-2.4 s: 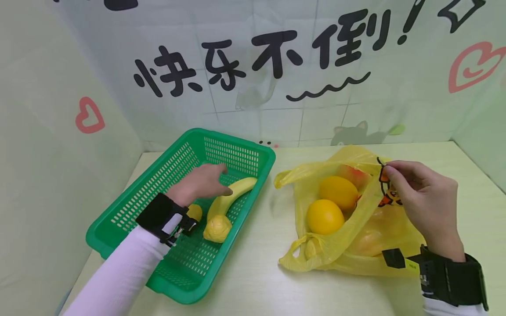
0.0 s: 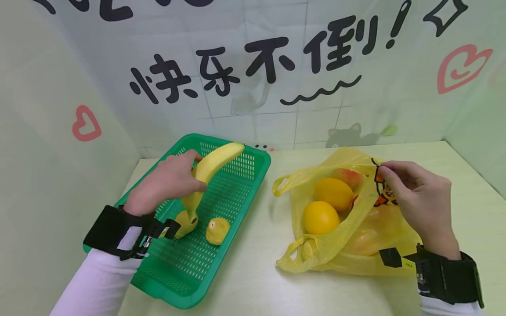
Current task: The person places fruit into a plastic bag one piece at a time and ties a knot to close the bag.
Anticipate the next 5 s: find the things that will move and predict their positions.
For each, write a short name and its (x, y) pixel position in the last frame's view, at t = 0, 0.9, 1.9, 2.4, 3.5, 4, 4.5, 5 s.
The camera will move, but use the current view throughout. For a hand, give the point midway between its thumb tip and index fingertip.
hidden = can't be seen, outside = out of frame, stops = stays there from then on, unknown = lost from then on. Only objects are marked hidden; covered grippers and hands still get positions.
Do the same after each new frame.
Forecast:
yellow banana: (206, 169) (257, 182) (317, 189) (333, 198) (354, 210) (351, 210) (343, 215) (343, 215)
left hand: (202, 173) (247, 186) (301, 193) (315, 201) (352, 206) (347, 205) (343, 201) (328, 190)

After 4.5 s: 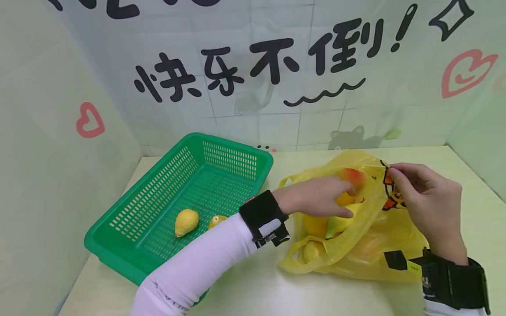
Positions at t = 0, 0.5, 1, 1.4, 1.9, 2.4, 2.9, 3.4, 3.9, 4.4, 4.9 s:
small yellow pear with stem: (187, 222) (187, 222) (187, 222) (187, 222) (187, 222) (184, 225) (186, 230) (190, 223) (201, 191) (236, 173) (277, 176)
left hand: (346, 203) (331, 192) (292, 179) (253, 175) (207, 191) (189, 224) (191, 228) (196, 220) (205, 189) (236, 171) (276, 171)

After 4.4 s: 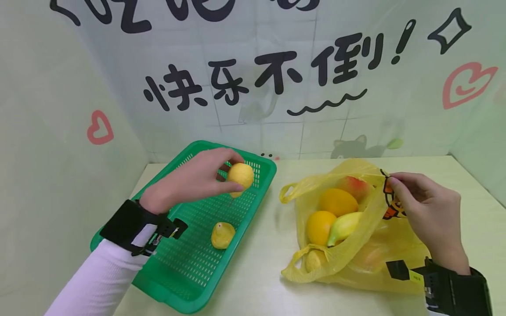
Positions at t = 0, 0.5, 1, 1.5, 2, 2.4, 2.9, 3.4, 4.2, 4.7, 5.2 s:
small yellow pear with stem: (240, 178) (281, 182) (318, 191) (333, 199) (345, 199) (351, 197) (359, 201) (356, 200) stops
left hand: (240, 177) (280, 177) (315, 192) (329, 198) (340, 196) (344, 193) (355, 197) (347, 199) (316, 208) (284, 197) (254, 192)

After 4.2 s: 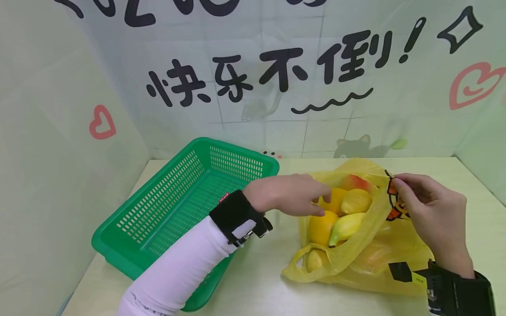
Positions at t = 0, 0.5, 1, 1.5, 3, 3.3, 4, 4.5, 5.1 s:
small lumpy yellow pear: (225, 232) (225, 232) (225, 232) (225, 232) (229, 218) (232, 179) (275, 159) (317, 175) (336, 193)
left hand: (320, 208) (287, 197) (257, 191) (233, 212) (227, 210) (227, 176) (266, 157) (307, 174) (326, 189)

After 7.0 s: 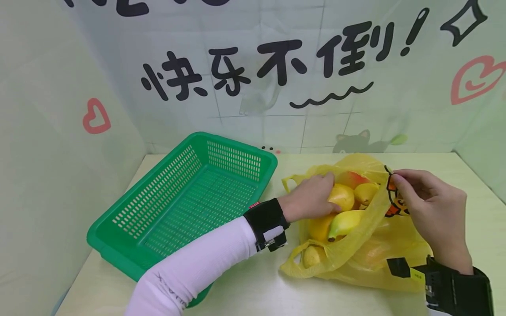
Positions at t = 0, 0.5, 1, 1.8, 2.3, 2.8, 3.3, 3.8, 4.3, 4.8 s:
small lumpy yellow pear: (341, 197) (342, 198) (317, 208) (282, 221) (299, 211) (316, 201) (320, 201) stops
left hand: (331, 198) (326, 189) (314, 180) (289, 208) (294, 204) (308, 196) (307, 196) (314, 197) (310, 202) (305, 202)

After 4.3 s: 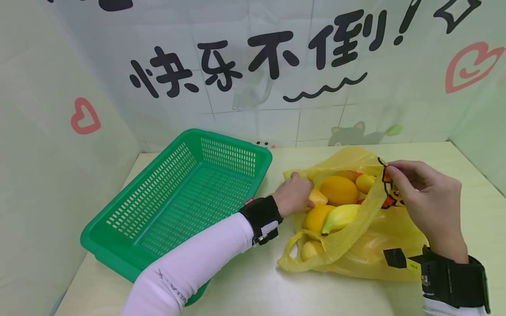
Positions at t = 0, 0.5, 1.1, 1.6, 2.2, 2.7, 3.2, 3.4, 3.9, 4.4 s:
small lumpy yellow pear: (317, 198) (315, 199) (303, 203) stops
yellow plastic bag: (365, 220) (365, 221) (365, 220) (364, 221) (362, 219) (354, 232) (361, 221) (362, 221) (363, 221) (376, 206)
left hand: (306, 196) (300, 197) (294, 196) (289, 184) (287, 190) (283, 209) (281, 210) (279, 213) (278, 216) (276, 210)
right hand: (379, 167) (376, 168) (373, 170) (373, 170) (372, 167) (325, 200) (286, 241) (285, 248) (286, 251) (318, 224)

